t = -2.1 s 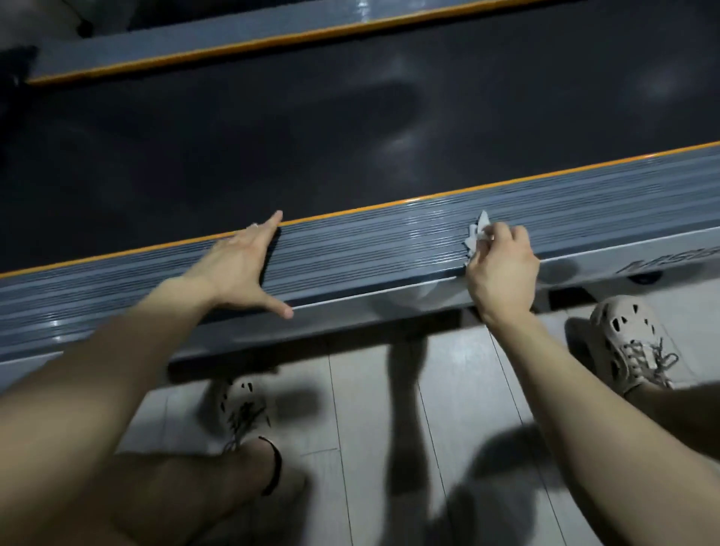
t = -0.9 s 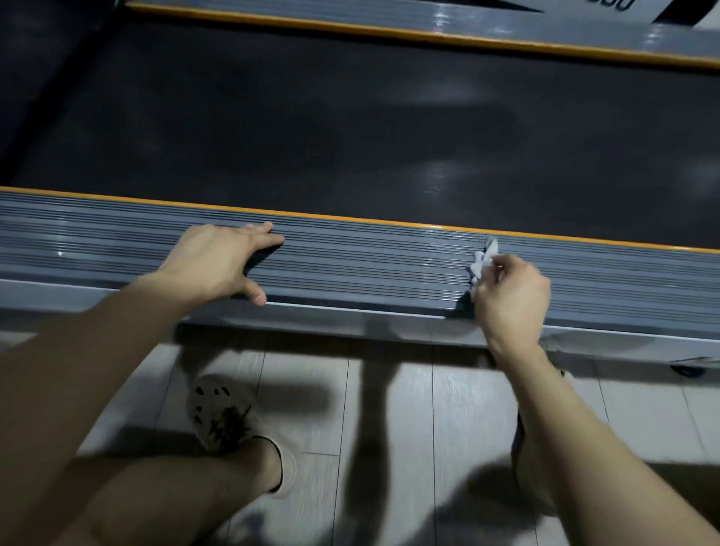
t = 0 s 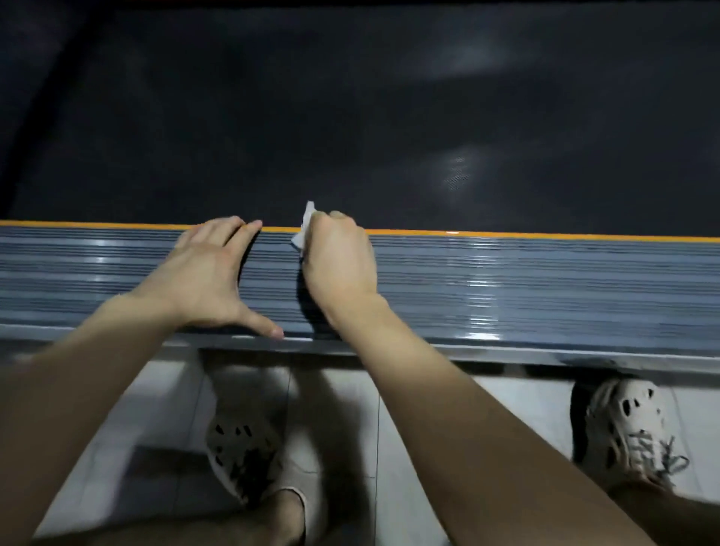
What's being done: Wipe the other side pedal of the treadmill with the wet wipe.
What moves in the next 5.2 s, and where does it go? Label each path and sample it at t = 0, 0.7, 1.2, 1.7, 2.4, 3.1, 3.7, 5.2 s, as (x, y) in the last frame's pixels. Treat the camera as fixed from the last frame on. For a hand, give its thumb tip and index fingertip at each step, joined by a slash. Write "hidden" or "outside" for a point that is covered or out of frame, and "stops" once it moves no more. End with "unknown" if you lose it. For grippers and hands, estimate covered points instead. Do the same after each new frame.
white wet wipe: (305, 229) (281, 225) (265, 225) (324, 228) (234, 282) (181, 299) (252, 286) (110, 284)
left hand: (293, 335)/(260, 215) (222, 342)/(225, 215) (226, 339)/(229, 213) (160, 338)/(178, 235) (160, 344)/(173, 234) (159, 344)/(167, 229) (168, 342)/(188, 220) (39, 374)/(33, 301)
right hand: (313, 230)/(314, 225) (300, 231)/(298, 237) (285, 239)/(282, 227) (337, 245)/(333, 238) (233, 293)/(246, 302) (198, 313)/(205, 314) (265, 310)/(264, 294) (122, 302)/(127, 288)

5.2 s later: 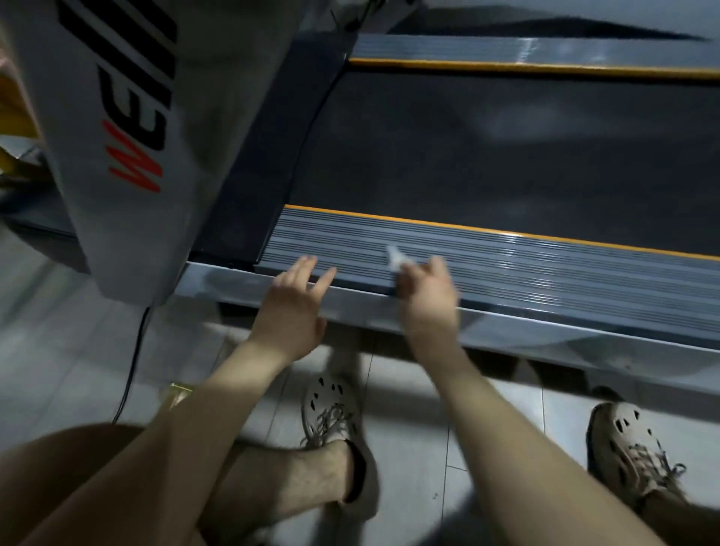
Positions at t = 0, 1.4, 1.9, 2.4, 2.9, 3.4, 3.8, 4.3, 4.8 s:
white wet wipe: (398, 260) (379, 221) (278, 227) (277, 219) (275, 257) (314, 277) (309, 277) (430, 299) (478, 319)
left hand: (318, 326)/(326, 268) (333, 335)/(334, 261) (296, 330)/(290, 264) (300, 333)/(292, 264) (256, 312)/(248, 271) (269, 338)/(264, 292) (281, 322)/(279, 289) (339, 314)/(355, 282) (467, 238)/(473, 234)
right hand: (410, 275)/(405, 266) (398, 233)/(387, 232) (290, 237)/(291, 217) (284, 233)/(280, 210) (293, 277)/(278, 249) (336, 313)/(320, 276) (340, 309)/(312, 278) (468, 308)/(441, 305) (515, 316)/(500, 296)

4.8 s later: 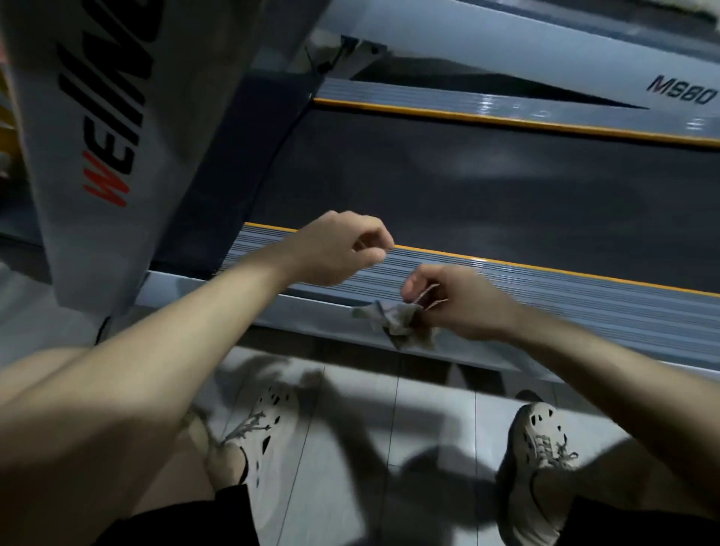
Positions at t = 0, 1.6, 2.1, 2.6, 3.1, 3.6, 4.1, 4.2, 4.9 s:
white wet wipe: (394, 319) (202, 298) (183, 285) (179, 298) (181, 293) (203, 282) (262, 304) (222, 293) (298, 321)
left hand: (381, 252)/(388, 250) (186, 292)/(195, 297) (218, 307)/(184, 291) (203, 307)/(188, 294) (209, 310)/(181, 293) (239, 316)/(205, 290) (302, 327)/(269, 310) (268, 325)/(232, 303) (338, 361)/(304, 324)
right hand: (423, 317)/(410, 300) (287, 318)/(264, 275) (225, 285)/(206, 263) (233, 291)/(207, 264) (246, 289)/(208, 266) (241, 293)/(209, 266) (340, 314)/(313, 281) (353, 317)/(327, 283) (357, 308)/(329, 284)

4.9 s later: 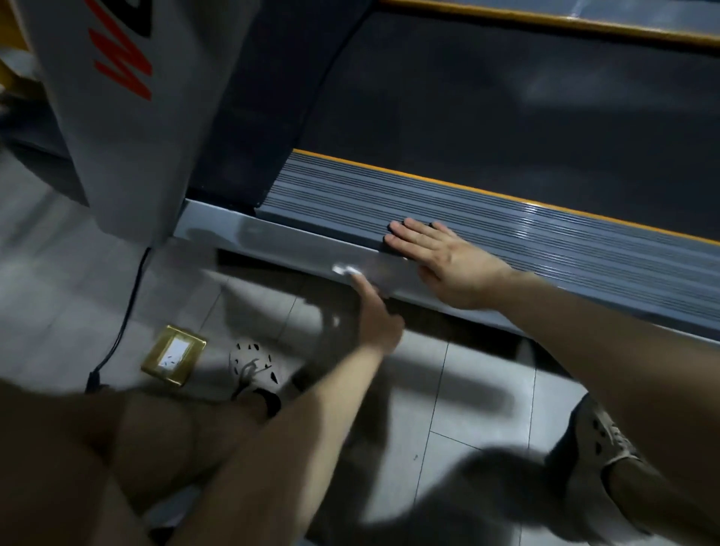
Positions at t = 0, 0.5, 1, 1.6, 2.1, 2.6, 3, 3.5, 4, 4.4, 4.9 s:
white wet wipe: (347, 271) (383, 293) (382, 285) (408, 285) (439, 287) (445, 321) (475, 321) (480, 325) (464, 292) (460, 284) (436, 302)
left hand: (388, 321)/(352, 276) (394, 294)/(394, 267) (392, 300)/(380, 296) (419, 295)/(412, 281) (452, 298)/(443, 289) (432, 328)/(439, 324) (462, 335)/(490, 291) (464, 303)/(486, 280) (466, 261)/(490, 247) stops
right hand: (421, 263)/(390, 231) (488, 290)/(463, 246) (487, 288)/(465, 247) (479, 288)/(465, 247) (486, 287)/(466, 255) (514, 385)/(504, 371) (483, 319)/(480, 323) (484, 334)/(484, 339) (459, 301)/(462, 304) (453, 294)/(455, 290) (427, 308)/(430, 302)

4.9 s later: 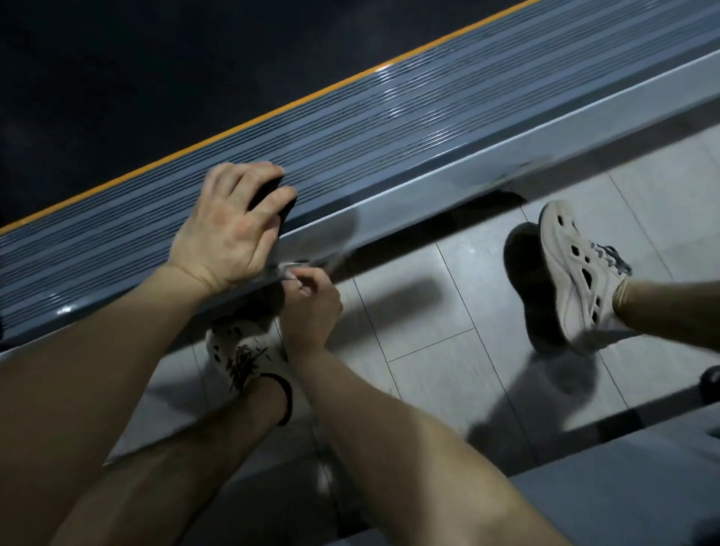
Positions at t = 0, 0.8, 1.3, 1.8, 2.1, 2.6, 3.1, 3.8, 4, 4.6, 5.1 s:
white wet wipe: (290, 271) (498, 162) (530, 125) (553, 130) (436, 194) (478, 157) (407, 224) (537, 174) (558, 162) (625, 72) (597, 138)
left hand: (273, 221)/(283, 186) (274, 224)/(283, 189) (273, 225)/(282, 194) (384, 153)/(380, 120) (448, 115)/(466, 88) (439, 120)/(463, 89) (436, 119)/(460, 92) (438, 121)/(459, 95) (435, 123)/(455, 99) (638, 12)/outside (615, 36)/(640, 9)
right hand: (287, 283)/(284, 276) (502, 179)/(503, 175) (538, 141)/(539, 143) (557, 149)/(560, 143) (432, 211)/(432, 205) (482, 177)/(488, 171) (409, 237)/(413, 231) (533, 184)/(539, 179) (554, 170)/(553, 169) (609, 100)/(617, 84) (583, 159)/(592, 149)

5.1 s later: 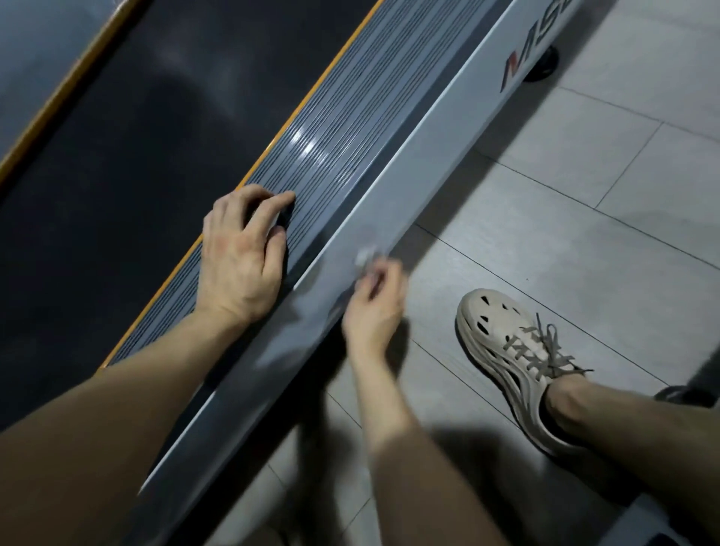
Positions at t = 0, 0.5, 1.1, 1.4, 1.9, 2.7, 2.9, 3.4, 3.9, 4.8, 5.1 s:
white wet wipe: (369, 259) (426, 183) (431, 180) (282, 337) (326, 251) (440, 81) (407, 152) (418, 132) (462, 91) (467, 156) (358, 260)
left hand: (275, 228)/(285, 194) (274, 225)/(285, 191) (272, 230)/(283, 194) (271, 229)/(285, 194) (272, 231)/(283, 194) (344, 154)/(355, 127) (368, 118)/(384, 91) (360, 124)/(383, 95) stops
right hand: (370, 281)/(369, 272) (423, 203)/(428, 191) (432, 197)/(434, 184) (281, 351)/(275, 338) (334, 271)/(332, 261) (452, 96)/(449, 89) (419, 171)/(416, 162) (419, 158)/(415, 143) (462, 113)/(463, 103) (470, 162)/(469, 157) (372, 265)/(361, 256)

